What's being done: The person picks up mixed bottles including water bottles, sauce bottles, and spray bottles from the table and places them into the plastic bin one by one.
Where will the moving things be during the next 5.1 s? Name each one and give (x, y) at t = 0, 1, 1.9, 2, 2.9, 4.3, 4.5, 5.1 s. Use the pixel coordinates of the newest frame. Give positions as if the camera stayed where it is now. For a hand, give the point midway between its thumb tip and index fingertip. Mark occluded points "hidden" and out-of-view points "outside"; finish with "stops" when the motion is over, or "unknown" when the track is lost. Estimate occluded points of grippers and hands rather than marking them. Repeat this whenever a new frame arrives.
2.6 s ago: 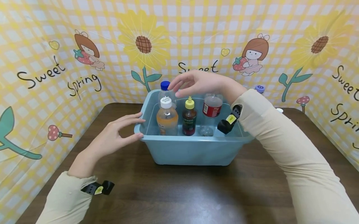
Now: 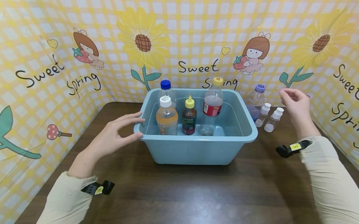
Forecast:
small clear bottle with white cap: (274, 120) (273, 121) (276, 121) (276, 120) (283, 108) (274, 98) (272, 97) (265, 93)
right hand: (273, 91) (271, 109) (272, 110) (273, 109) (281, 96) (272, 82) (270, 81) (262, 78)

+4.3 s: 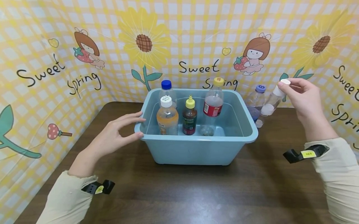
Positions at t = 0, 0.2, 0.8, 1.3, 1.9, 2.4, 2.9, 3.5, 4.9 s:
small clear bottle with white cap: (275, 98) (273, 98) (266, 93) (253, 93) (237, 99) (224, 102) (217, 106) (204, 113) (191, 123)
right hand: (272, 83) (270, 82) (262, 78) (248, 77) (230, 84) (218, 90) (211, 94) (199, 103) (186, 115)

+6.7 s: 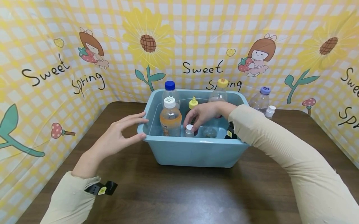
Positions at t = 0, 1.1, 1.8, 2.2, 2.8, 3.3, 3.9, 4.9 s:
right hand: (183, 129) (204, 100) (237, 98) (249, 99) (267, 99) (270, 106) (265, 110) (263, 110)

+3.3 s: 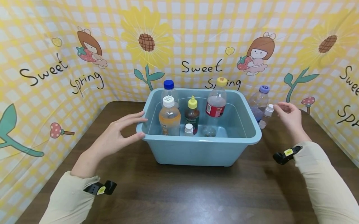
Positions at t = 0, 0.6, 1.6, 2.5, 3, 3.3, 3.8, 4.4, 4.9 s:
small clear bottle with white cap: (267, 116) (267, 117) (269, 117) (278, 111) (284, 105) (287, 101) (287, 98) (281, 95) (278, 93)
right hand: (269, 105) (264, 109) (262, 109) (275, 102) (281, 96) (284, 91) (285, 87) (278, 82) (275, 79)

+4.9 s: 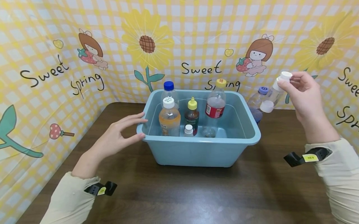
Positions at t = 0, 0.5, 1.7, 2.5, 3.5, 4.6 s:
small clear bottle with white cap: (276, 93) (270, 91) (243, 92) (226, 99) (211, 114) (205, 121)
right hand: (274, 80) (266, 78) (237, 78) (218, 87) (205, 104) (199, 113)

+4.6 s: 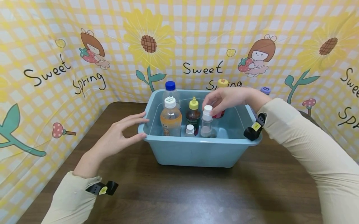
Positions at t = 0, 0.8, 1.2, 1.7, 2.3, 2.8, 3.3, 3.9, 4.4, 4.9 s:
small clear bottle with white cap: (206, 121) (205, 127) (204, 130) stops
right hand: (200, 113) (199, 122) (198, 127) (196, 130) (196, 128) (195, 113) (213, 93) (249, 78) (260, 81) (257, 89)

